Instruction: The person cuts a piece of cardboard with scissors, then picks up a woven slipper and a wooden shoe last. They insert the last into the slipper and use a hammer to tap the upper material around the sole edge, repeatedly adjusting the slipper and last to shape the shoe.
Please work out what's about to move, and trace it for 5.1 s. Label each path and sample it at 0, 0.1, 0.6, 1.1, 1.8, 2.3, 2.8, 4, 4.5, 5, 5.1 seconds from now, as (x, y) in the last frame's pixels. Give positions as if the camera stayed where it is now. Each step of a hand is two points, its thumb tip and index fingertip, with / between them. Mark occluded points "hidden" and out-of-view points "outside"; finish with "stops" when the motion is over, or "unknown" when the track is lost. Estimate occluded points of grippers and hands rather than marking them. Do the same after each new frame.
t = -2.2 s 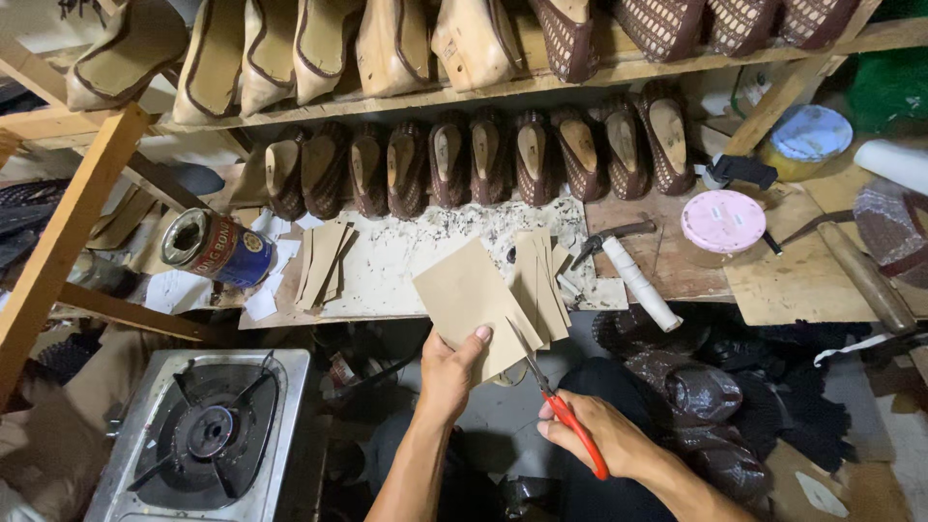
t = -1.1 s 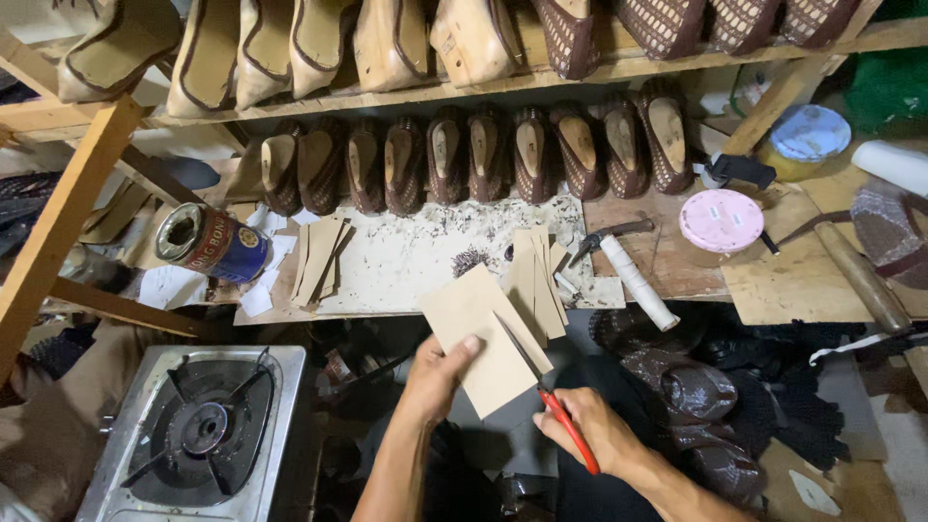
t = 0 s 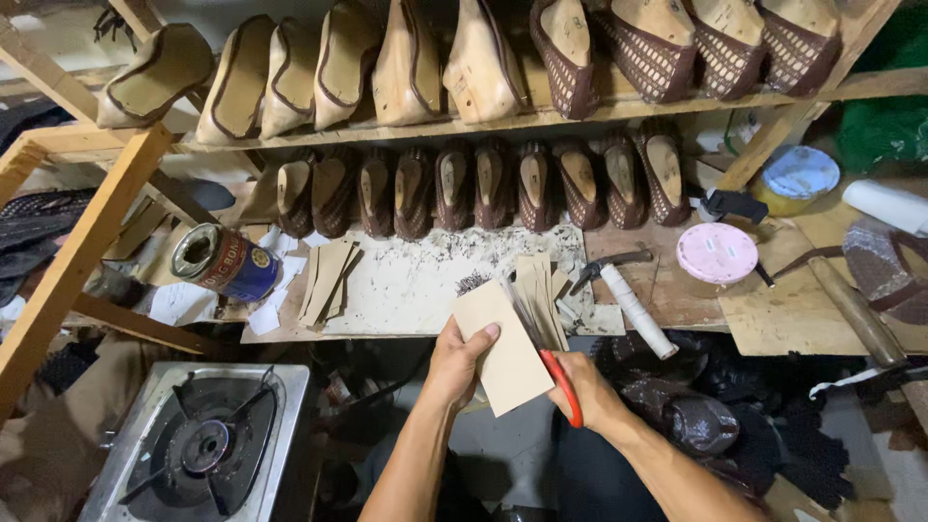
red-handled scissors: (548, 358) (564, 356) (569, 393) (566, 437) (574, 428) (563, 453) (561, 439) (586, 354) (587, 337) (583, 379) (573, 419)
tan cardboard sheet: (502, 347) (493, 344) (486, 332) (489, 330) (498, 325) (488, 355) (505, 370) (546, 338) (515, 322) (492, 311) (476, 313)
left hand: (493, 327)/(487, 304) (486, 327)/(480, 305) (489, 367)/(485, 341) (495, 371)/(488, 343) (503, 364)/(494, 336) (475, 364)/(453, 317) (493, 375)/(473, 331) (541, 342)/(522, 300) (514, 330)/(491, 286) (504, 365)/(503, 348) (489, 366)/(487, 348)
right hand: (542, 373)/(541, 372) (548, 369)/(553, 381) (555, 412)/(562, 422) (554, 464)/(565, 456) (562, 456)/(570, 451) (549, 480)/(570, 487) (547, 459)/(570, 465) (565, 377)/(560, 379) (570, 347)/(569, 365) (561, 401)/(576, 421) (555, 442)/(564, 453)

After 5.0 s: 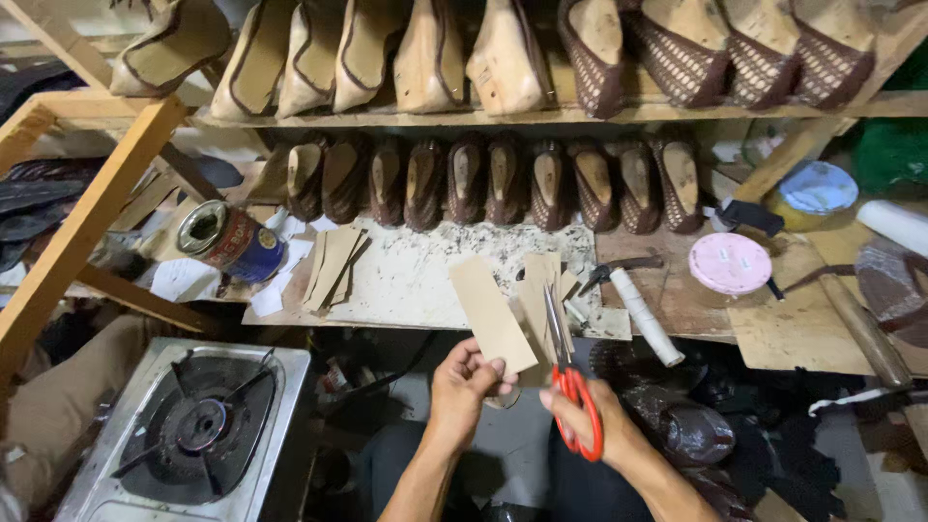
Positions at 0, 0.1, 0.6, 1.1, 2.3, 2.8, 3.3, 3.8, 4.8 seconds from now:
red-handled scissors: (567, 380) (555, 414) (533, 449) (527, 460) (496, 488) (495, 503) (504, 439) (568, 380) (552, 454)
tan cardboard sheet: (492, 315) (477, 316) (474, 330) (475, 343) (459, 406) (452, 415) (486, 402) (496, 358) hidden
bunch of cardboard strips: (542, 304) (542, 304) (542, 304) (542, 304) (542, 304) (542, 304) (542, 304) (542, 304) (479, 402)
left hand: (499, 363)/(499, 348) (486, 363)/(485, 347) (483, 379)/(479, 359) (486, 394)/(484, 374) (461, 430)/(447, 377) (438, 411)/(424, 365) (480, 391)/(479, 346) (497, 361)/(491, 326) (493, 419)/(488, 393)
right hand: (546, 397)/(559, 416) (539, 432)/(545, 442) (522, 476)/(532, 465) (516, 487)/(525, 473) (484, 507)/(501, 508) outside (493, 448)/(481, 424) (552, 385)/(569, 387) (537, 452)/(561, 448)

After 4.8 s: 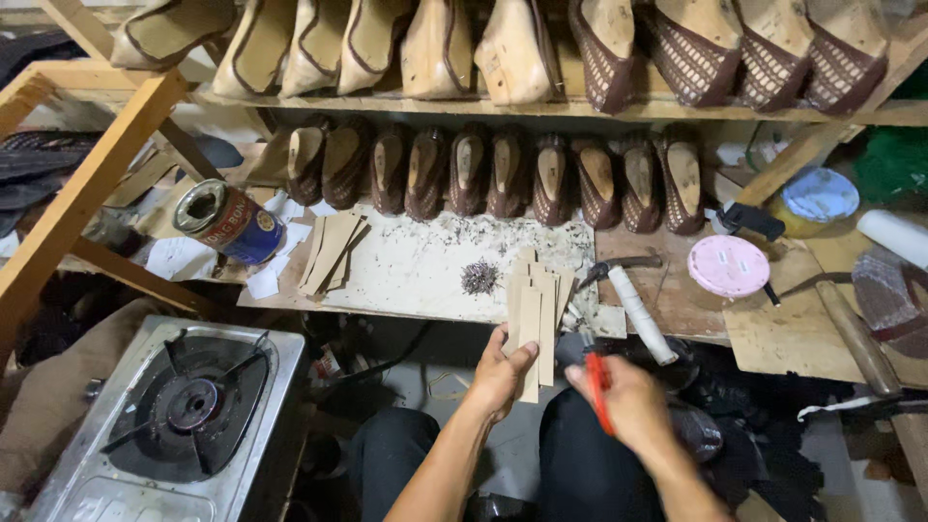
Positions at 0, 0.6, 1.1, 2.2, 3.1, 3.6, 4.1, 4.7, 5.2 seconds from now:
red-handled scissors: (593, 370) (679, 387) (691, 368) (692, 375) (646, 344) (633, 305) stops
bunch of cardboard strips: (532, 316) (332, 253) (298, 246) stops
wooden shoe last: (516, 52) (516, 52) (516, 52) (516, 52) (516, 52) (516, 52) (513, 59) (451, 328) (244, 302)
left hand: (535, 343)/(529, 324) (327, 269)/(304, 252) (327, 291)/(276, 262) (413, 298)/(414, 274) (417, 472)/(403, 444) (398, 473)/(392, 449) (398, 421)/(399, 403) (413, 408)/(408, 378) (214, 364)/(192, 359)
right hand: (576, 373)/(595, 375) (646, 406)/(669, 406) (661, 381)/(686, 377) (659, 387)/(685, 384) (641, 356)/(657, 341) (521, 195)/(550, 156) (503, 73)/(522, 74) (466, 395)/(461, 367) (495, 409)/(496, 384)

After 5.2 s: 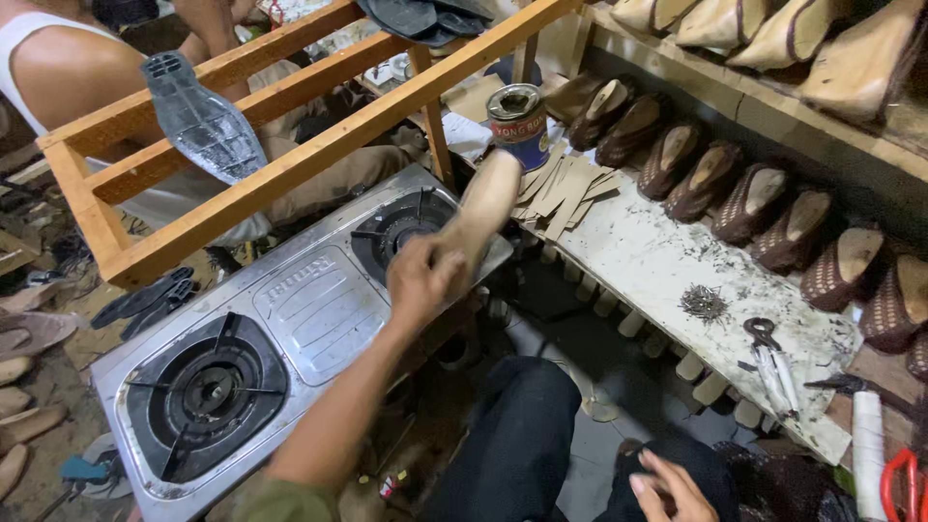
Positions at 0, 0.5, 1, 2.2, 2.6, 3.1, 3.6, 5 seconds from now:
wooden shoe last: (473, 220) (405, 220) (403, 281) (552, 488) (568, 467) (533, 439) (574, 478) (608, 462)
brown woven slipper upper: hidden hidden hidden outside outside outside outside (562, 435)
left hand: (460, 260)/(444, 245) (404, 229)/(387, 223) (386, 298)/(366, 291) (518, 432)/(517, 411) (568, 460)/(566, 438) (575, 456)/(571, 434) outside/(640, 489) outside
right hand: (637, 474)/(649, 451) (652, 483)/(658, 469) (627, 481)/(629, 467) outside outside outside outside unknown

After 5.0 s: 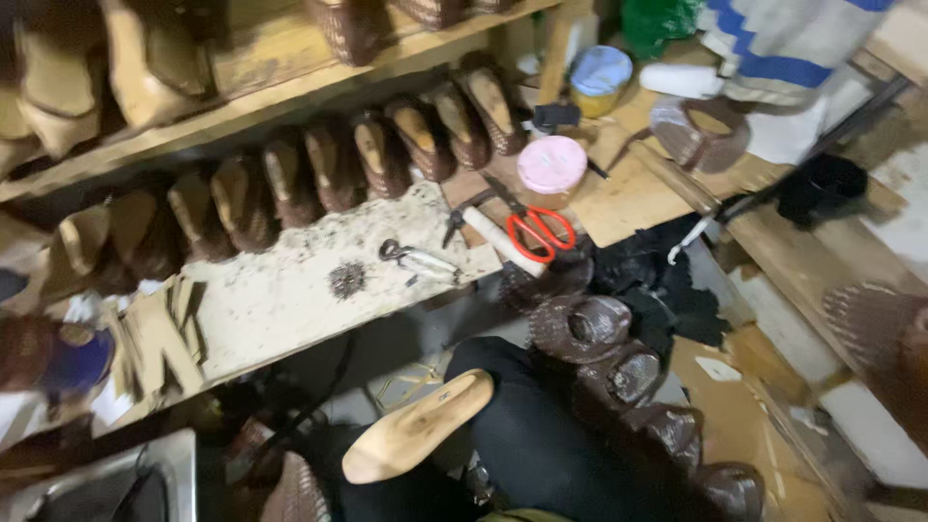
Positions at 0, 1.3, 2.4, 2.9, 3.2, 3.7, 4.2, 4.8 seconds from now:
wooden shoe last: (416, 428) (416, 428) (416, 428) (428, 409) (424, 410) (427, 403) (428, 458) (450, 491)
brown woven slipper upper: (297, 490) (260, 497) (289, 491) (393, 433) (397, 431) (397, 424) (396, 457) (416, 470)
left hand: (442, 462)/(458, 434) outside/(299, 508) (269, 517)/(287, 489) (345, 457)/(353, 455) (343, 459)/(347, 463) (345, 455)/(345, 461) outside outside

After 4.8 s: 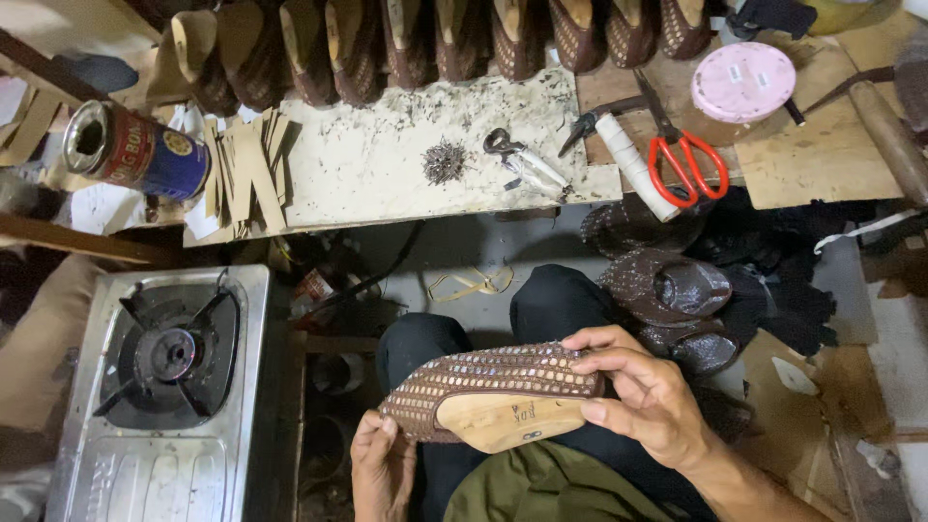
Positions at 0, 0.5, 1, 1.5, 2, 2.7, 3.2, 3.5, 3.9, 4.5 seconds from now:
wooden shoe last: (502, 415) (484, 365) (502, 343) (476, 376) outside (388, 423) (403, 436) (407, 462) (361, 454) (475, 397)
brown woven slipper upper: (478, 387) (491, 362) (510, 349) (503, 364) (511, 380) (424, 389) (451, 407) (478, 424) (453, 414) (467, 388)
left hand: (385, 423)/(386, 423) (408, 385)/(409, 392) (430, 365)/(431, 370) (445, 388)/(446, 397) (484, 421)/(452, 363) (351, 369)/(362, 355) (387, 374)/(398, 364) (428, 377)/(434, 366) (345, 418)/(361, 380) (389, 420)/(392, 388)
right hand: (592, 412)/(579, 372) (626, 328)/(604, 300) (633, 294)/(610, 274) (509, 432)/(503, 400) (526, 392)/(518, 349) (514, 420)/(512, 387) (560, 411)/(544, 419) (555, 413)/(544, 394) (536, 388)/(514, 378) (565, 385)/(552, 345)

